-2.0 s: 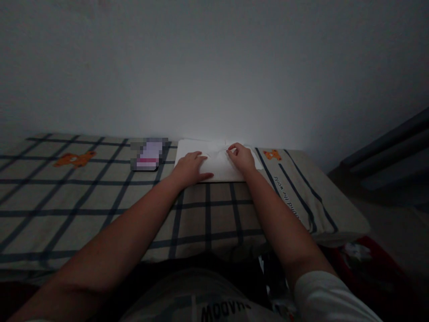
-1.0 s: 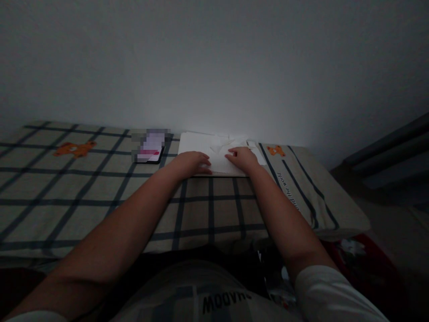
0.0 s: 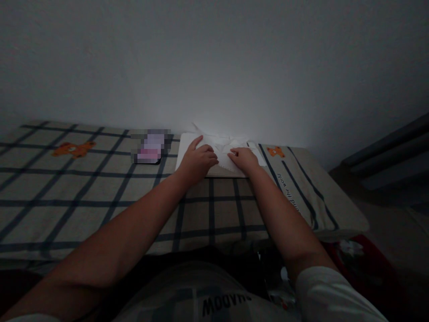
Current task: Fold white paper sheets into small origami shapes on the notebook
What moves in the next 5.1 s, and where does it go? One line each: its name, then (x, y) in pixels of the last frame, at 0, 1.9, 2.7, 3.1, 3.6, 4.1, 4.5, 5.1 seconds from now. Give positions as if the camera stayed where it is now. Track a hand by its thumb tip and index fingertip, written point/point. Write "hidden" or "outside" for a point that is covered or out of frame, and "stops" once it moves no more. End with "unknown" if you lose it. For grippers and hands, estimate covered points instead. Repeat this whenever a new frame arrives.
white hole-punched paper sheet: (218, 156) (215, 157) (211, 132) (200, 102) (199, 133) (203, 183) (205, 179) (214, 162)
left hand: (213, 161)/(218, 165) (200, 161)/(214, 138) (197, 144)/(215, 134) (188, 143)/(199, 119) (164, 124)/(154, 102) (191, 154)/(191, 150) (187, 155)/(184, 151) (192, 140)/(190, 139)

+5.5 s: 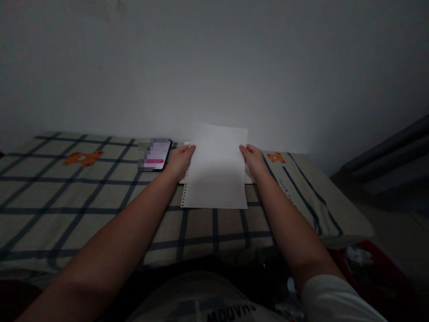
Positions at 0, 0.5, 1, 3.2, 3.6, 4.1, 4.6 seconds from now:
white hole-punched paper sheet: (217, 165) (216, 175) (215, 188) (221, 179) (224, 182) stops
small white origami shape: hidden hidden hidden (243, 138) (219, 148) (206, 143) (212, 143)
left hand: (197, 147)/(196, 151) (203, 149)/(201, 151) (214, 160)/(213, 159) (214, 212)/(213, 209) (214, 144)/(215, 146) (203, 147)/(202, 142) unknown
right hand: (239, 146)/(245, 154) (242, 146)/(242, 138) (234, 149)/(227, 150) (254, 143)/(252, 144) (228, 156)/(226, 155) (227, 153)/(232, 153) (233, 147)/(234, 149)

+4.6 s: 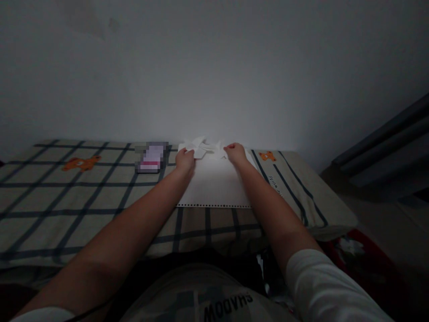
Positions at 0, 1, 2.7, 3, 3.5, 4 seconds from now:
white hole-punched paper sheet: (214, 180) (214, 180) (214, 180) (214, 180) (210, 175) (208, 161)
small white origami shape: (203, 145) (215, 145) (261, 151) stops
small white origami shape: (217, 149) (221, 150) (265, 155) stops
right hand: (225, 148)/(226, 149) (224, 145)/(225, 145) (274, 149)/(274, 146) (231, 161)/(232, 157) (217, 161)/(216, 165) (216, 168)/(217, 172)

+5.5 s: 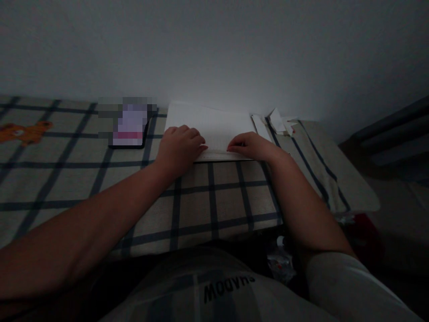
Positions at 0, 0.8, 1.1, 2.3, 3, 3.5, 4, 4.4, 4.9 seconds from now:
white hole-punched paper sheet: (214, 131) (211, 130) (211, 130) (206, 130) stops
left hand: (205, 145)/(201, 145) (223, 174)/(223, 152) (223, 174)/(222, 152) (222, 176)/(224, 154) (223, 175)/(224, 155) (225, 178)/(227, 156) (229, 188)/(228, 156) stops
right hand: (228, 150)/(227, 153) (232, 150)/(231, 153) (236, 151)/(236, 154) (234, 146)/(237, 151) (237, 149)/(241, 152) (236, 150)/(240, 152) (240, 148)/(247, 151) (235, 147)/(226, 147) (233, 167)/(224, 158)

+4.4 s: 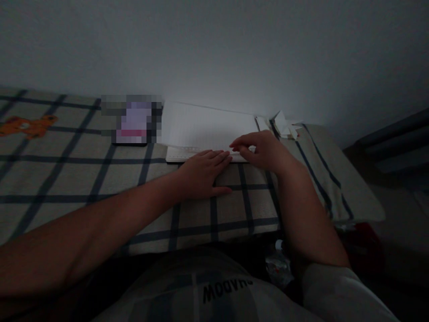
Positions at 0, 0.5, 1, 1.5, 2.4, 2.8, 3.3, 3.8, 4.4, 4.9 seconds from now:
left hand: (232, 192)/(231, 157) (233, 192)/(232, 157) (232, 190)/(231, 156) (231, 190)/(231, 158) (230, 188)/(233, 158) (229, 187)/(233, 159) (230, 187)/(234, 158) (230, 186)/(235, 159) (229, 182)/(228, 153) (229, 178)/(228, 153)
right hand: (239, 149)/(230, 149) (236, 169)/(227, 160) (236, 169)/(229, 157) (241, 167)/(234, 159) (238, 168)/(233, 160) (244, 166)/(241, 160) (238, 168)/(232, 159) (241, 166)/(238, 159) (242, 164)/(240, 160) (237, 169)/(230, 162)

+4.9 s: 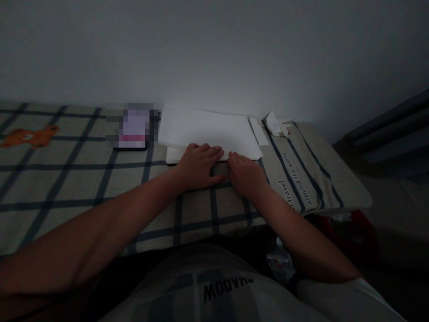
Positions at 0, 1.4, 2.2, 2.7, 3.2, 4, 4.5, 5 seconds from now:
left hand: (226, 176)/(224, 152) (223, 174)/(224, 156) (221, 171)/(222, 156) (223, 173)/(221, 156) (222, 173)/(219, 155) (221, 173)/(212, 153) (218, 175)/(202, 152) (215, 173)/(193, 149)
right hand: (233, 167)/(227, 161) (241, 161)/(237, 160) (232, 167)/(222, 158) (229, 167)/(218, 156) (230, 167)/(219, 158) stops

